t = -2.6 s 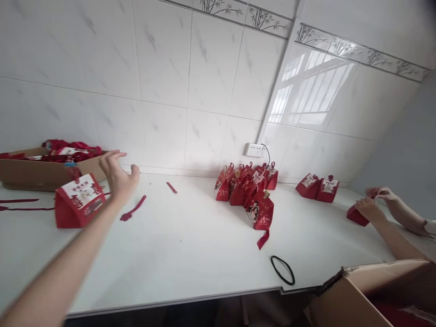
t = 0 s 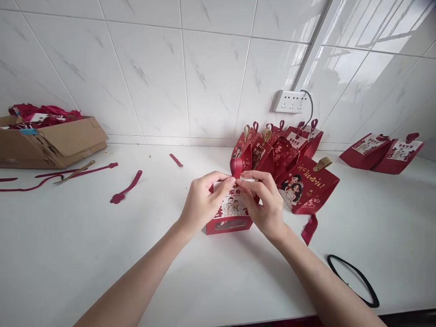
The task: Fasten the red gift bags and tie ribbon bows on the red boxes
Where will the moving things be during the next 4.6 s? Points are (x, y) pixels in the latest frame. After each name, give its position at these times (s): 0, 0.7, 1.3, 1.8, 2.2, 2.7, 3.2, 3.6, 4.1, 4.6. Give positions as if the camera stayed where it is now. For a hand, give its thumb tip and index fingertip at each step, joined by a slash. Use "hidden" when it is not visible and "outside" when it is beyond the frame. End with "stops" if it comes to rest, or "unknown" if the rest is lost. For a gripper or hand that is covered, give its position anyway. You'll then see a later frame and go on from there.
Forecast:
red gift bag with white wedding-couple flap and ribbon loop: (230, 208) (232, 209) (233, 209) (233, 209) (234, 209) (233, 210) (235, 212) (235, 211) (235, 212) (235, 215)

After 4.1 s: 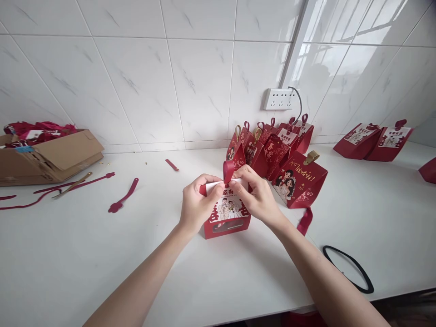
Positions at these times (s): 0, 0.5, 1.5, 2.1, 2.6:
red gift bag with white wedding-couple flap and ribbon loop: (226, 212) (227, 215) (225, 216) (231, 221) (231, 220)
left hand: (223, 185)/(221, 187) (223, 187)/(223, 189) (224, 194)/(218, 191) (232, 199)/(229, 203) (230, 198)/(226, 200)
right hand: (231, 182)/(231, 187) (231, 188)/(233, 189) (230, 194)/(232, 189) (235, 186)/(235, 191) (245, 180)/(239, 185)

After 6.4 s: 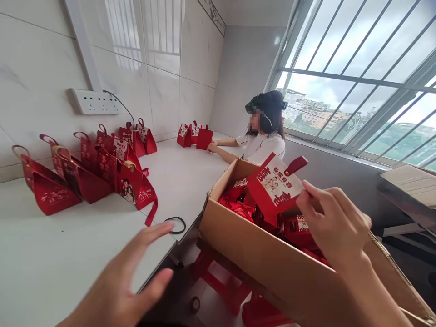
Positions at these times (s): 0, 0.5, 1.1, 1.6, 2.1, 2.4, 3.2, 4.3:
red gift bag with white wedding-couple flap and ribbon loop: (274, 189) (196, 279) (132, 303) outside outside outside outside outside
right hand: (302, 195)/(300, 187) (205, 281)/(184, 259) (151, 237)/(148, 248) outside outside outside outside (11, 261)/outside

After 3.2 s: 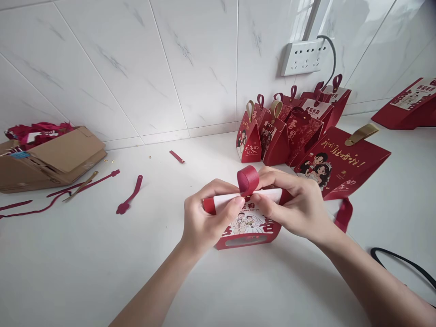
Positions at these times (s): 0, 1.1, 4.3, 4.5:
left hand: (241, 198)/(244, 200) (217, 185)/(212, 169) unknown
right hand: (252, 196)/(250, 199) (259, 182)/(248, 183) unknown

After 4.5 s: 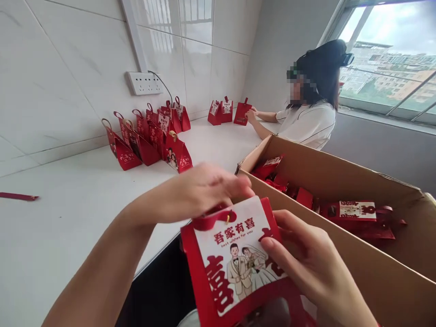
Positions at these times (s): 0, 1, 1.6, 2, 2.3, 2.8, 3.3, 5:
red gift bag with white wedding-couple flap and ribbon loop: (242, 268) outside outside outside outside (139, 322) (140, 313) (135, 315)
left hand: (242, 179)/(245, 204) (130, 294)/(124, 253) (132, 313)/(115, 256) (124, 317)/(102, 257) unknown
right hand: (262, 236)/(255, 217) (148, 282)/(150, 305) (160, 269)/(161, 285) unknown

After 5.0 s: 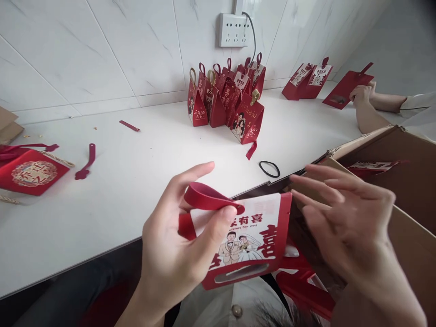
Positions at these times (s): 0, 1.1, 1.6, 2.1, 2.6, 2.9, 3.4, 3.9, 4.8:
red gift bag with white wedding-couple flap and ribbon loop: (242, 243) (255, 252) (249, 245) (253, 257) (250, 264) (249, 259) (251, 261) (256, 261) (253, 254)
left hand: (231, 204)/(217, 170) (240, 189)/(238, 204) (241, 192)/(237, 210) (244, 198)/(243, 215) (242, 209)/(239, 222) (240, 209)/(235, 214) (250, 203)/(242, 208) (249, 202)/(246, 214) (238, 191)/(254, 191)

